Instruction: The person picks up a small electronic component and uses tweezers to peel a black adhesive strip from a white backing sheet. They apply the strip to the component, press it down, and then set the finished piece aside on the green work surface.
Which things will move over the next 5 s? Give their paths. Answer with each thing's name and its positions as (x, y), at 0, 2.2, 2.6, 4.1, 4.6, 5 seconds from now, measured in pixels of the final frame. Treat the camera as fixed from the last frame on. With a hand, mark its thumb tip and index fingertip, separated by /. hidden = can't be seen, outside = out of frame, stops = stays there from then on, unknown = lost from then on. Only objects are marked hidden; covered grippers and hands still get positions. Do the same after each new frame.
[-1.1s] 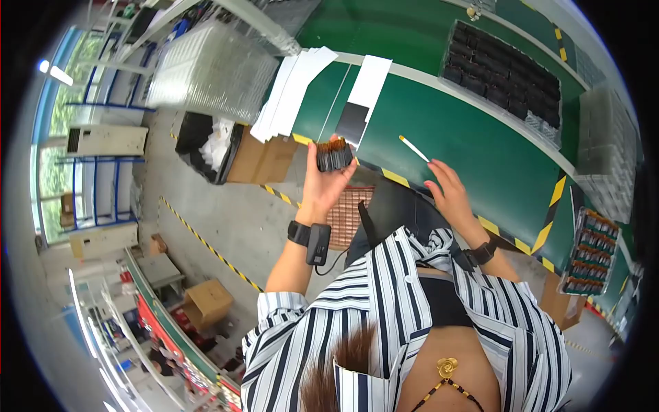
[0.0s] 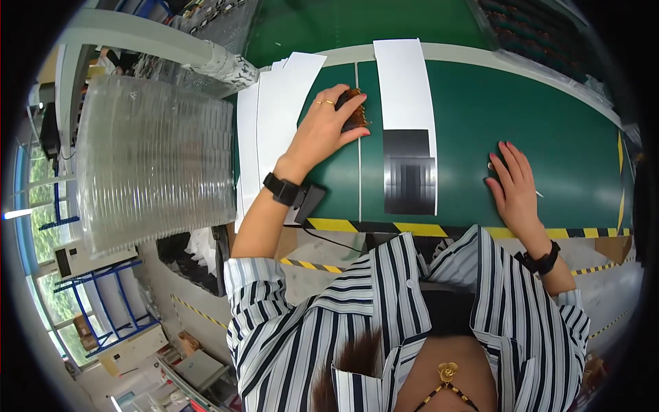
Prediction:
metal tweezers with yellow end: (512, 179) (473, 119) (471, 119) (453, 122) (454, 119) (454, 127)
small black component with orange tab: hidden (410, 160) (411, 159) (400, 135) stops
black adhesive strip: hidden (430, 142) (430, 140) (410, 145) (410, 144) (413, 157)
left hand: (362, 130)/(363, 95) (409, 160)/(409, 153) (408, 160)/(409, 153) (399, 134)/(407, 129) unknown
right hand: (495, 180)/(497, 156) (468, 116)/(468, 117) (467, 115)/(466, 116) (461, 115)/(464, 112) (461, 112)/(464, 109) (467, 115)/(465, 113)

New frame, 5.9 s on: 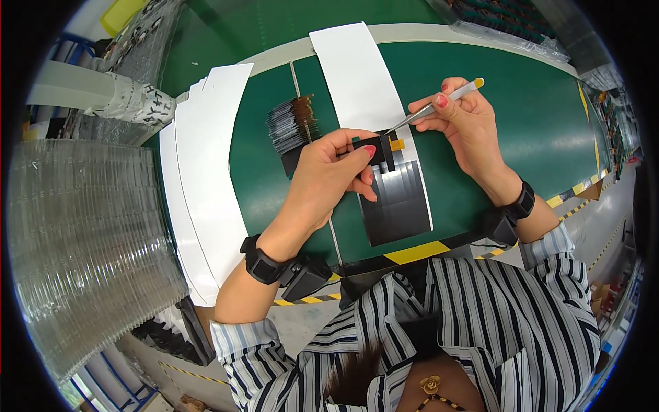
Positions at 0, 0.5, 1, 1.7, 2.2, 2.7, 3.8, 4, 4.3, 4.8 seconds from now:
metal tweezers with yellow end: (437, 106) (436, 106) (444, 140) (436, 137) (425, 146) (451, 110) (238, 185) (233, 153) (226, 153) (240, 149)
small black component with orange tab: (372, 150) (372, 153) (365, 138) (386, 142) (383, 149) (441, 125) (455, 139) stops
black adhesive strip: (388, 153) (389, 156) (370, 128) (386, 133) (383, 144) hidden hidden hidden hidden hidden
pile of white backing sheets: (203, 177) (203, 177) (203, 177) (203, 177) (203, 177) (203, 177) (204, 193) (212, 195) (210, 223) (197, 235)
left hand: (371, 150)/(379, 142) (372, 151)/(379, 145) (364, 139)/(359, 135) (368, 145)/(360, 137) (373, 151)/(368, 143) (308, 222)/(309, 196) (240, 225)/(212, 205) (250, 251)/(224, 227) (227, 298)/(219, 275) (169, 194)/(146, 178)
right hand: (441, 93)/(440, 92) (441, 94)/(440, 94) (428, 137)/(420, 124) (407, 139)/(402, 131) (401, 146)/(397, 140) (442, 120)/(437, 109) (260, 176)/(222, 171) (228, 162)/(210, 158) (225, 159)/(213, 153) (253, 156)/(226, 150)

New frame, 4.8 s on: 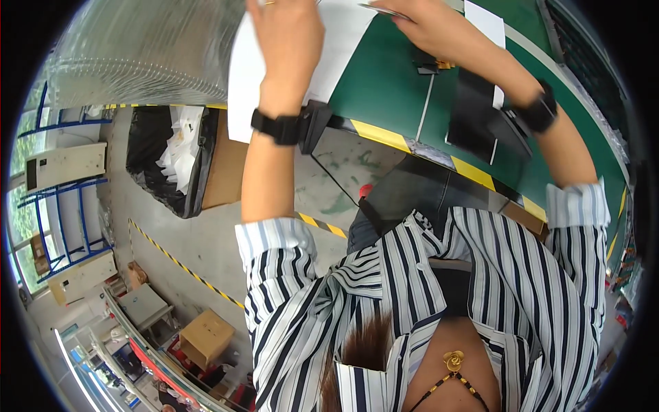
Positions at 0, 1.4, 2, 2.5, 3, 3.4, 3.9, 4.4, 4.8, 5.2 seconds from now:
metal tweezers with yellow end: (389, 12) (532, 107) (530, 108) (530, 109) (532, 107) (533, 105) (529, 103) (530, 103) (540, 105) (541, 101)
stack of small black components with orange tabs: (432, 62) (432, 62) (425, 48) stops
black adhesive strip: hidden hidden hidden hidden hidden hidden (491, 99) (491, 99) (504, 94) (502, 93)
pile of white backing sheets: (299, 49) (347, 20) stops
left hand: (306, 4)/outside (412, 71)/(416, 61) (413, 80)/(416, 69) (417, 75)/(423, 52) (427, 51)/(431, 9) (454, 99)/(466, 82) (468, 120)/(482, 103) (469, 120)/(483, 102) (442, 97)/(456, 76) (404, 73)/(411, 58)
right hand: (396, 22)/(376, 7) (538, 99)/(527, 98) stops

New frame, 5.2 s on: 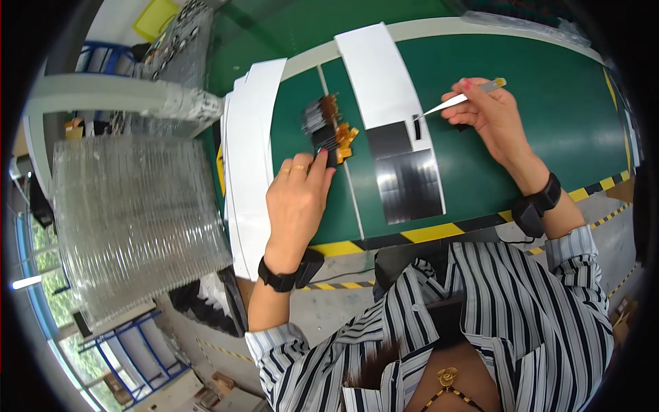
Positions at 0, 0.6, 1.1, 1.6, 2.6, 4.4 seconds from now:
metal tweezers with yellow end: (462, 97) (450, 105) (445, 99) (468, 59) (455, 106) hidden
small black component with orange tab: (326, 158) (315, 171) (309, 164) (331, 153) (391, 129) (398, 136)
black adhesive strip: (417, 128) (410, 137) (406, 136) (405, 135) (403, 134) hidden
left hand: (323, 175)/(319, 160) (301, 171)/(301, 167) (296, 168)/(296, 153) (337, 141)/(338, 128) (388, 132)/(393, 119) (395, 137)/(402, 124)
right hand: (462, 84)/(448, 89) (448, 92)/(437, 99) (442, 88)/(432, 95) (470, 59)/(457, 56) (462, 95)/(462, 91) unknown

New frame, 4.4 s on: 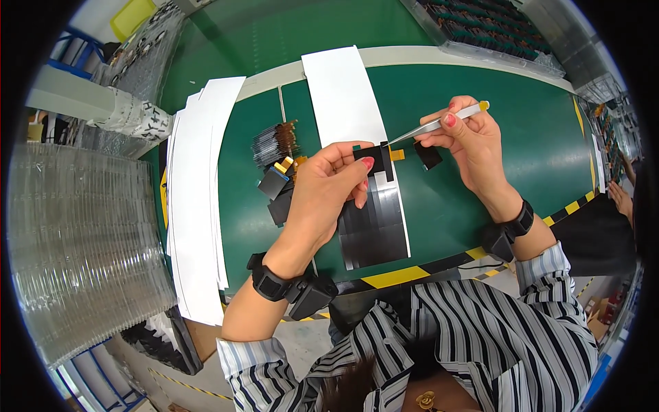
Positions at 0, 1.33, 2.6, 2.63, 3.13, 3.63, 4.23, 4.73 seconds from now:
metal tweezers with yellow end: hidden (468, 131) (444, 132) (445, 132) (431, 125) (439, 119) (443, 112) (451, 129)
small black component with orange tab: (370, 160) (375, 160) (375, 184) (374, 184) (360, 187) (352, 179) (360, 171) (369, 165)
black adhesive strip: hidden (400, 161) (392, 183) (391, 183) (385, 178) (391, 173) (395, 165) (402, 182)
left hand: (368, 161)/(374, 146) (370, 162)/(376, 150) (363, 182)/(375, 175) (365, 182)/(377, 177) (370, 184)/(377, 181) (361, 178)/(363, 162) (363, 173)/(359, 150) (368, 165)/(366, 144)

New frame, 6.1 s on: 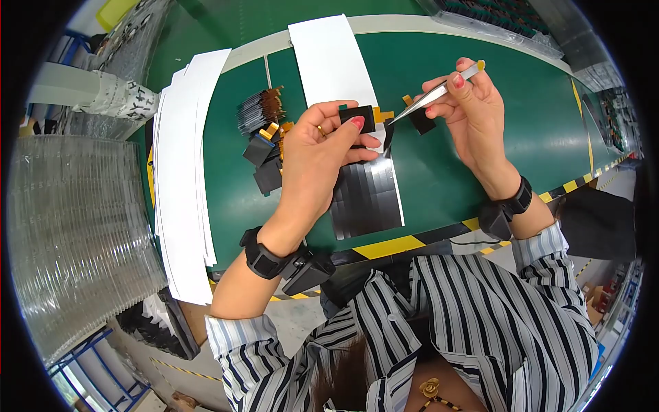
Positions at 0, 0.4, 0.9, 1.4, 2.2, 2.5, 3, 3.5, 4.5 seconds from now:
metal tweezers with yellow end: (438, 92) (432, 91) (433, 89) (434, 88) (432, 91) (449, 80) (395, 99) (395, 103) (407, 111)
small black component with orange tab: (357, 119) (361, 124) (364, 127) (366, 129) (363, 134) (365, 141) (343, 117) (340, 121) (349, 112)
black adhesive strip: (388, 137) (380, 135) (384, 135) (384, 131) (380, 138) (382, 144) (345, 106) (343, 108) (349, 100)
left hand: (357, 120)/(356, 105) (363, 121)/(362, 111) (368, 125)/(367, 114) (366, 126)/(365, 116) (373, 137)/(362, 125) (379, 143)/(365, 130) (340, 110)/(335, 105) (336, 106)/(336, 109) (341, 105)/(340, 102)
right hand: (460, 77)/(450, 64) (451, 76)/(444, 66) (452, 75)/(445, 66) (451, 74)/(446, 66) (446, 78)/(445, 71) (460, 64)/(463, 53) (372, 113)/(373, 102) (370, 108)/(367, 116) (378, 110)/(374, 99)

